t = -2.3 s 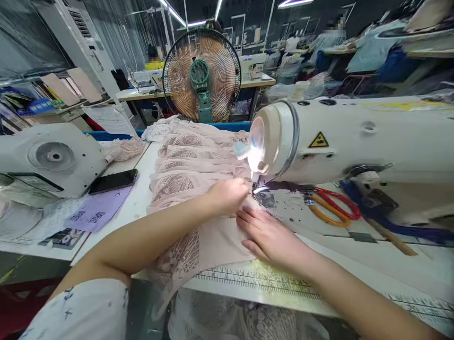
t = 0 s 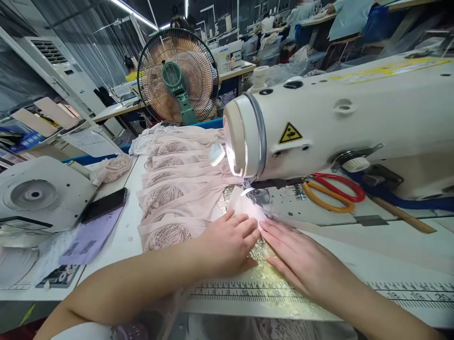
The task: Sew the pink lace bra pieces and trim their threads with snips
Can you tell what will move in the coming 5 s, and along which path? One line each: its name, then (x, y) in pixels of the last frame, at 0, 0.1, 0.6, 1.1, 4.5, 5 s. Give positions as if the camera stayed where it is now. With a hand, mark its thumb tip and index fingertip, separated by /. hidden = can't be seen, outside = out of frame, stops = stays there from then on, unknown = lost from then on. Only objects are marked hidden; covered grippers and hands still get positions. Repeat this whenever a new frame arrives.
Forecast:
pink lace bra piece: (195, 236) (194, 235) (185, 227) (184, 223) (178, 244) (178, 244)
orange and red handled scissors: (326, 191) (326, 191) (326, 191) (326, 191) hidden (372, 269)
left hand: (258, 262)/(259, 232) (253, 253)/(259, 233) (241, 227)/(250, 218) (239, 221)/(247, 214) (309, 282)/(329, 284) (340, 298)/(349, 293)

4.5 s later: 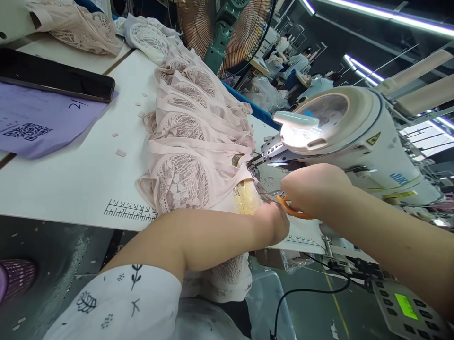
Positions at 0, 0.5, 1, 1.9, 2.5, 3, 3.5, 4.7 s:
pink lace bra piece: (188, 179) (188, 179) (188, 179) (188, 179) (188, 179) (188, 179) (188, 179) (189, 169)
orange and red handled scissors: hidden (332, 219) (314, 230) (303, 298) (298, 302) (303, 306) hidden (309, 224)
pale pink elastic band: hidden hidden (316, 220) (349, 290) (361, 288) (361, 288) (342, 285) (274, 210)
left hand: (269, 228)/(276, 230) (285, 236)/(285, 234) (306, 239)/(292, 235) (318, 282)/(305, 293) (298, 291)/(300, 305) (302, 291)/(300, 310) (330, 281)/(317, 290) (253, 187)/(255, 179)

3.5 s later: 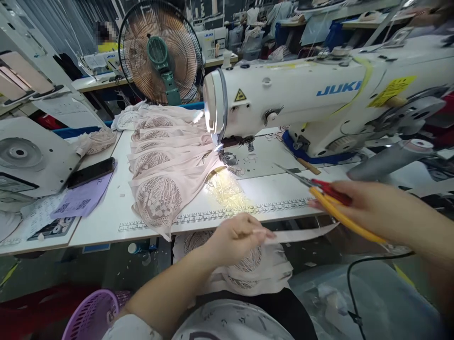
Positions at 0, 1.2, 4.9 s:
pink lace bra piece: (165, 194) (163, 188) (158, 172)
pale pink elastic band: (302, 234) (250, 188) (253, 192)
left hand: (269, 232)/(271, 245) (215, 178)/(220, 171) (214, 159)/(215, 162)

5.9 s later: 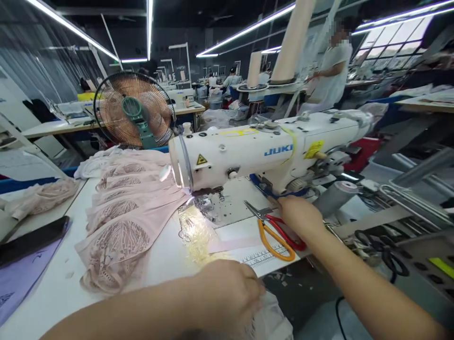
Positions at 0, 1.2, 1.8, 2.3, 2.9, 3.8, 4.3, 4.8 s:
orange and red handled scissors: (273, 231) (247, 197) (245, 202) stops
pale pink elastic band: (234, 246) (257, 254) (229, 251) (223, 231) (220, 227) (223, 229) (221, 229) (219, 228)
wooden-handled awl: (278, 200) hidden hidden (235, 242) (224, 238) (226, 231) (222, 229) (220, 227)
left hand: (266, 303)/(272, 302) (233, 287)/(221, 278) (223, 288)/(220, 290) (189, 223)/(184, 235) (189, 225)/(188, 235) (189, 227)/(188, 232) (185, 232)/(188, 234) (185, 235)/(191, 234)
right hand: (279, 206)/(282, 209) (247, 200)/(250, 195) (232, 248)/(235, 253) (230, 235)/(235, 241) (222, 234)/(228, 242) (222, 228)/(223, 230) (221, 226)/(222, 232) (219, 224)/(222, 230)

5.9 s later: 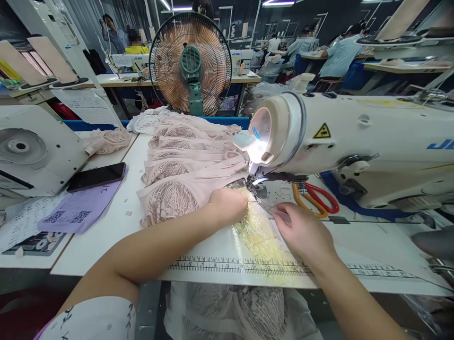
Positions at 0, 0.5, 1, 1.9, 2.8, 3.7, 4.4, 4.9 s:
pale pink elastic band: (270, 217) (270, 222) (271, 221) (276, 225) stops
wooden-handled awl: (280, 215) (279, 215) (279, 214) (287, 219) (285, 217) (284, 217) (289, 220) (288, 220)
left hand: (232, 210)/(236, 210) (233, 208)/(236, 206) (234, 210)/(236, 210) (233, 211)/(237, 211) (233, 211)/(238, 207) (240, 209)/(239, 201) (235, 204)/(235, 200) (232, 206)/(235, 203)
right hand: (278, 213)/(276, 211) (271, 212)/(276, 212) (270, 211)/(277, 213) (277, 216)/(280, 219) (278, 215)/(280, 215) (275, 215)/(278, 219) (280, 219)/(283, 224) (278, 218)/(283, 223)

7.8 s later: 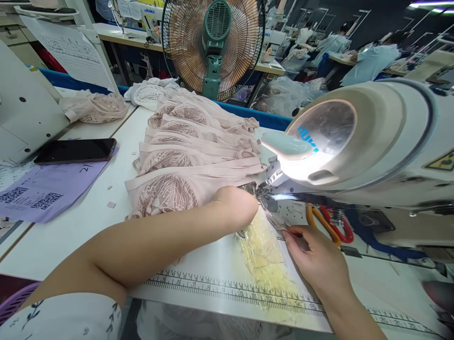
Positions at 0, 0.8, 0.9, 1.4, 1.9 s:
pale pink elastic band: (282, 244) (283, 245) (283, 246) (273, 236) (264, 220)
wooden-handled awl: (295, 235) (298, 238) (300, 245) (306, 270) (289, 247)
left hand: (233, 221)/(241, 219) (237, 220)/(239, 217) (241, 220)/(240, 222) (264, 218)/(254, 222) (250, 229)/(244, 219)
right hand: (286, 231)/(287, 235) (292, 234)/(292, 233) (290, 244)/(285, 238) (283, 254)/(276, 255) (278, 234)/(269, 234)

